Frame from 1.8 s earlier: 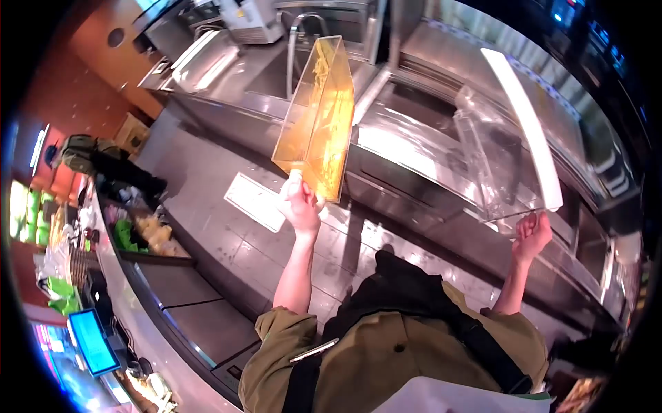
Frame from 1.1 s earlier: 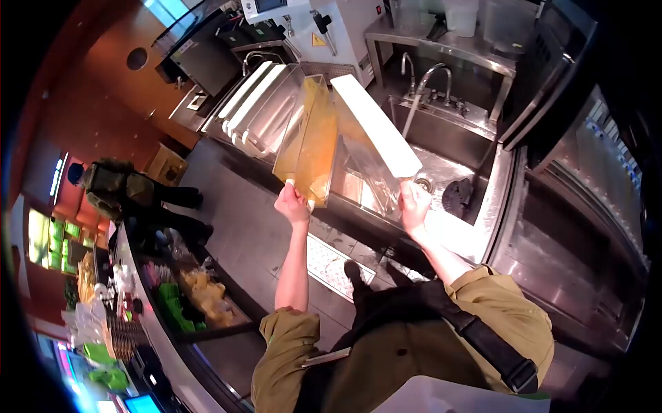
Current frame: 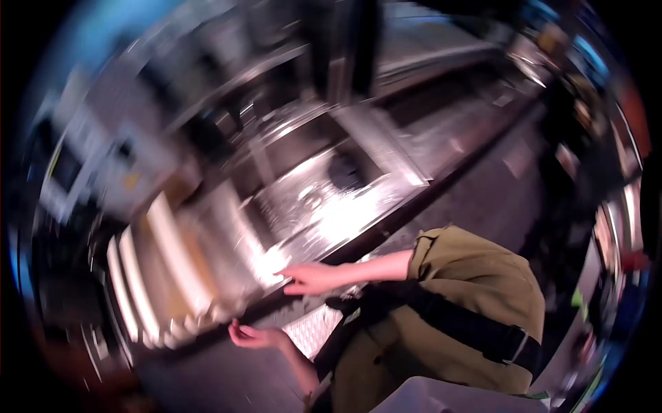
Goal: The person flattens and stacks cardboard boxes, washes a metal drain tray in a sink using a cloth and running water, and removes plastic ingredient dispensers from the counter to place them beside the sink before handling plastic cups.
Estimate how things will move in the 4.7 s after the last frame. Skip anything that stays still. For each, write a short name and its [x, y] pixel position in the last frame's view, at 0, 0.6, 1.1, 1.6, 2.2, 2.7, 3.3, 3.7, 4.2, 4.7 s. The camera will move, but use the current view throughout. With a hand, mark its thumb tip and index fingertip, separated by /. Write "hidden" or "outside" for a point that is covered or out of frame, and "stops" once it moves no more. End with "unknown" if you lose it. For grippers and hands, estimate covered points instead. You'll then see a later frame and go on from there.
greenish dispenser with white lid: hidden [478, 25] [478, 25] hidden hidden [526, 54] [531, 124] [435, 198] [214, 249] [200, 251]
brownish dispenser with white lid: hidden [493, 29] [493, 29] [501, 32] [512, 35] [537, 52] [530, 93] [462, 115] [253, 204] [210, 236]
left hand: [241, 327]/[231, 326] [525, 168]/[521, 163] [510, 52]/[509, 53] [490, 26]/[484, 28] [509, 30]/[507, 36] [541, 65]/[544, 72] [558, 153]/[557, 154] [489, 227]/[488, 227] [252, 299]/[271, 301] [232, 306]/[246, 308]
right hand: [290, 291]/[278, 273] [513, 178]/[508, 177] [533, 95]/[529, 97] [493, 30]/[491, 28] [511, 32]/[509, 34] [545, 64]/[545, 68] [541, 95]/[542, 102] [475, 127]/[473, 132] [301, 236]/[310, 240] [256, 302]/[263, 300]

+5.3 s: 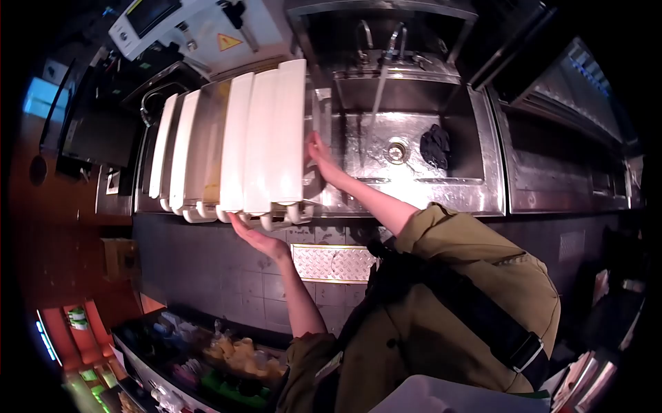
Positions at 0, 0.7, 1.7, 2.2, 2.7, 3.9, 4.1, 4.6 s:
yellowish dispenser with white lid: hidden hidden [634, 140] [636, 145] hidden outside [233, 406] [112, 229]
left hand: [248, 227]/[231, 213] [583, 225]/[585, 213] [623, 185]/[622, 181] [624, 203]/[622, 199] [604, 255]/[602, 254] [320, 402]/[307, 390] [199, 378]/[196, 359] [114, 224]/[98, 215]
right hand: [309, 146]/[318, 134] [566, 243]/[562, 239] [637, 136]/[635, 138] unknown

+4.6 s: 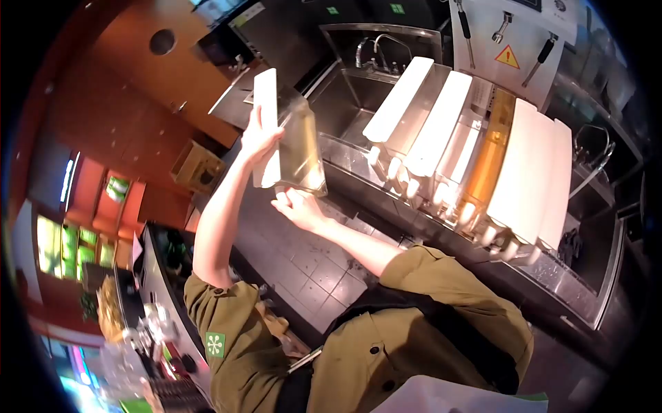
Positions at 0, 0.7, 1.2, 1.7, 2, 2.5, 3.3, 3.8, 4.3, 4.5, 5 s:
yellowish dispenser with white lid: [283, 134] [280, 83] [284, 78] stops
left hand: [278, 131]/[256, 107] [280, 87]/[280, 66] [288, 82]/[283, 62] [273, 113]/[276, 110] [368, 332]/[382, 337] outside unknown
right hand: [278, 202]/[289, 201] [256, 122]/[263, 122] [264, 120]/[277, 116] [289, 171]/[294, 172] [404, 285]/[406, 286] outside unknown

